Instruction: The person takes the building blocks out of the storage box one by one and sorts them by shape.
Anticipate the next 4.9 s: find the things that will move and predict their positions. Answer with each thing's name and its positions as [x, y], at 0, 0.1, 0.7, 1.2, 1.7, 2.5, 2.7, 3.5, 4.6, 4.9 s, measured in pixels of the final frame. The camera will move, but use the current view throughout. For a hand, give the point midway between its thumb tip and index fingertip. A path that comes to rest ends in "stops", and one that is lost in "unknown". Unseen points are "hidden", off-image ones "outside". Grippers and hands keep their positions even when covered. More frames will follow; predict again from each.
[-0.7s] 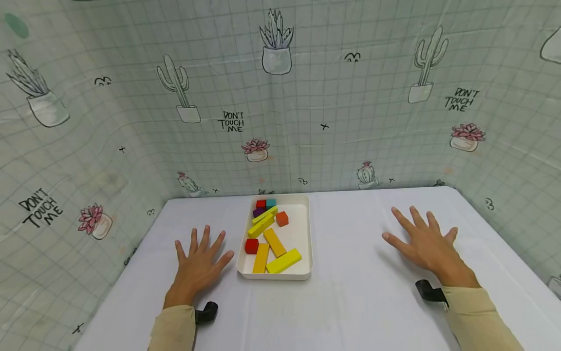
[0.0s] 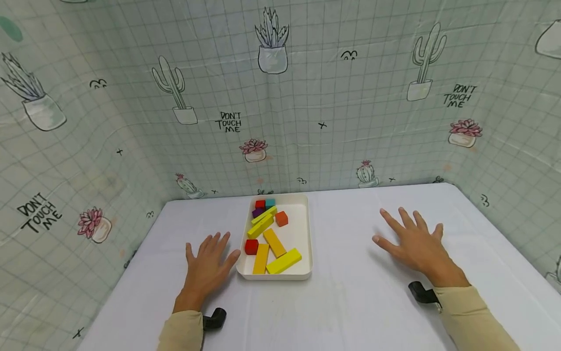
long orange-yellow block: [274, 243] [274, 243] [274, 243] [274, 243] [274, 243] [273, 241] [273, 241] [274, 239] [286, 225] [293, 218]
left hand: [236, 243] [238, 242] [248, 242] [251, 243] [252, 244] stops
right hand: [378, 223] [373, 224] [341, 221] [313, 222] [289, 226] [275, 240] [275, 242] [279, 243] [293, 224] [302, 218]

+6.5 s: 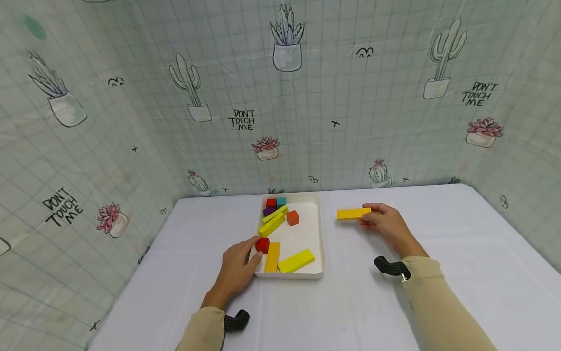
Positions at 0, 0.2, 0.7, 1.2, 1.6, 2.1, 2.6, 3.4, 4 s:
right hand: [364, 209] [361, 210] [360, 209] [357, 212] [358, 212] [357, 212] [359, 211] [331, 210] [317, 214]

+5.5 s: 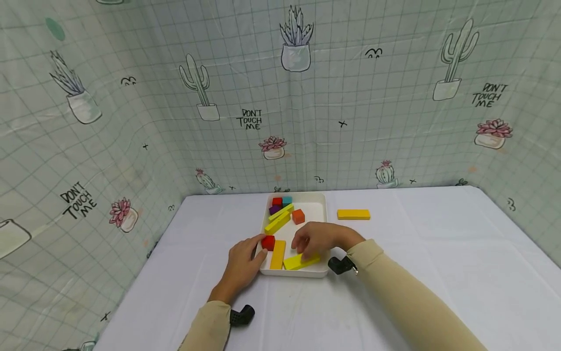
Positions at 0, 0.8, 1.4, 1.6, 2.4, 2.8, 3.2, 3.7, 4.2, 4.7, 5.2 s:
long bright yellow block: [302, 259] [300, 257] [299, 256] [298, 255] [299, 248] [299, 239] [302, 228] [308, 222] [316, 220] [335, 218] [350, 218]
right hand: [300, 253] [302, 254] [305, 254] [304, 254] [304, 247] [303, 236] [306, 226] [312, 220] [321, 215] [340, 214] [355, 214]

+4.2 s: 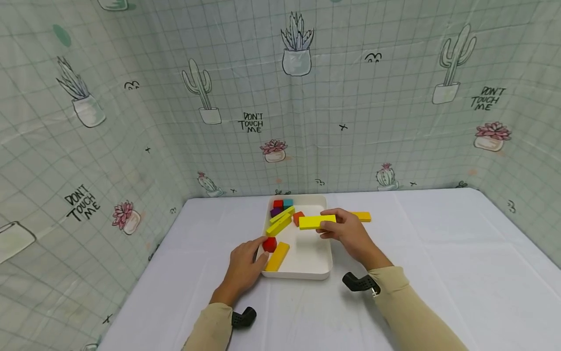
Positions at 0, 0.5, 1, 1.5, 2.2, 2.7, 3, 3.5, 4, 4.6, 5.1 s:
long bright yellow block: [317, 222] [336, 220] [350, 220] [358, 222] [354, 223] [356, 222] [355, 222] [355, 223] [356, 225] stops
right hand: [322, 217] [341, 216] [356, 217] [364, 218] [360, 216] [368, 217] [367, 218] [367, 219] [369, 220] [365, 215] [329, 215]

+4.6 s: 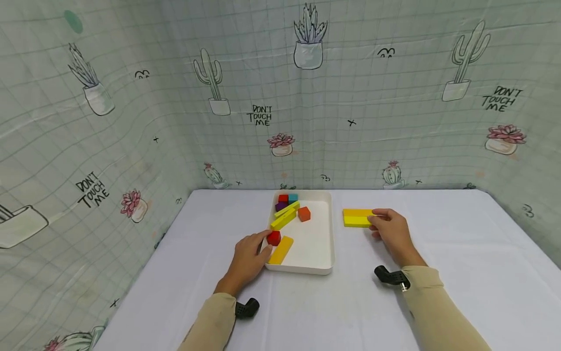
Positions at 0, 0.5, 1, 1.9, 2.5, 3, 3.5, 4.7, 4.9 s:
right hand: [371, 213] [333, 211] [305, 214] [289, 230] [284, 238] [286, 242] [288, 249] [289, 239] [289, 239]

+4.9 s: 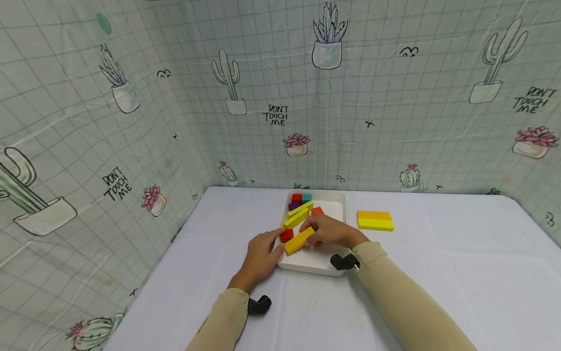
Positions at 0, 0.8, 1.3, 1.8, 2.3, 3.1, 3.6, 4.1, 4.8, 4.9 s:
long orange-yellow block: [300, 240] [312, 224] [323, 221] [339, 218] [351, 221] [381, 226] [383, 231] stops
right hand: [305, 237] [315, 221] [327, 220] [345, 216] [355, 219] [384, 224] [386, 227] stops

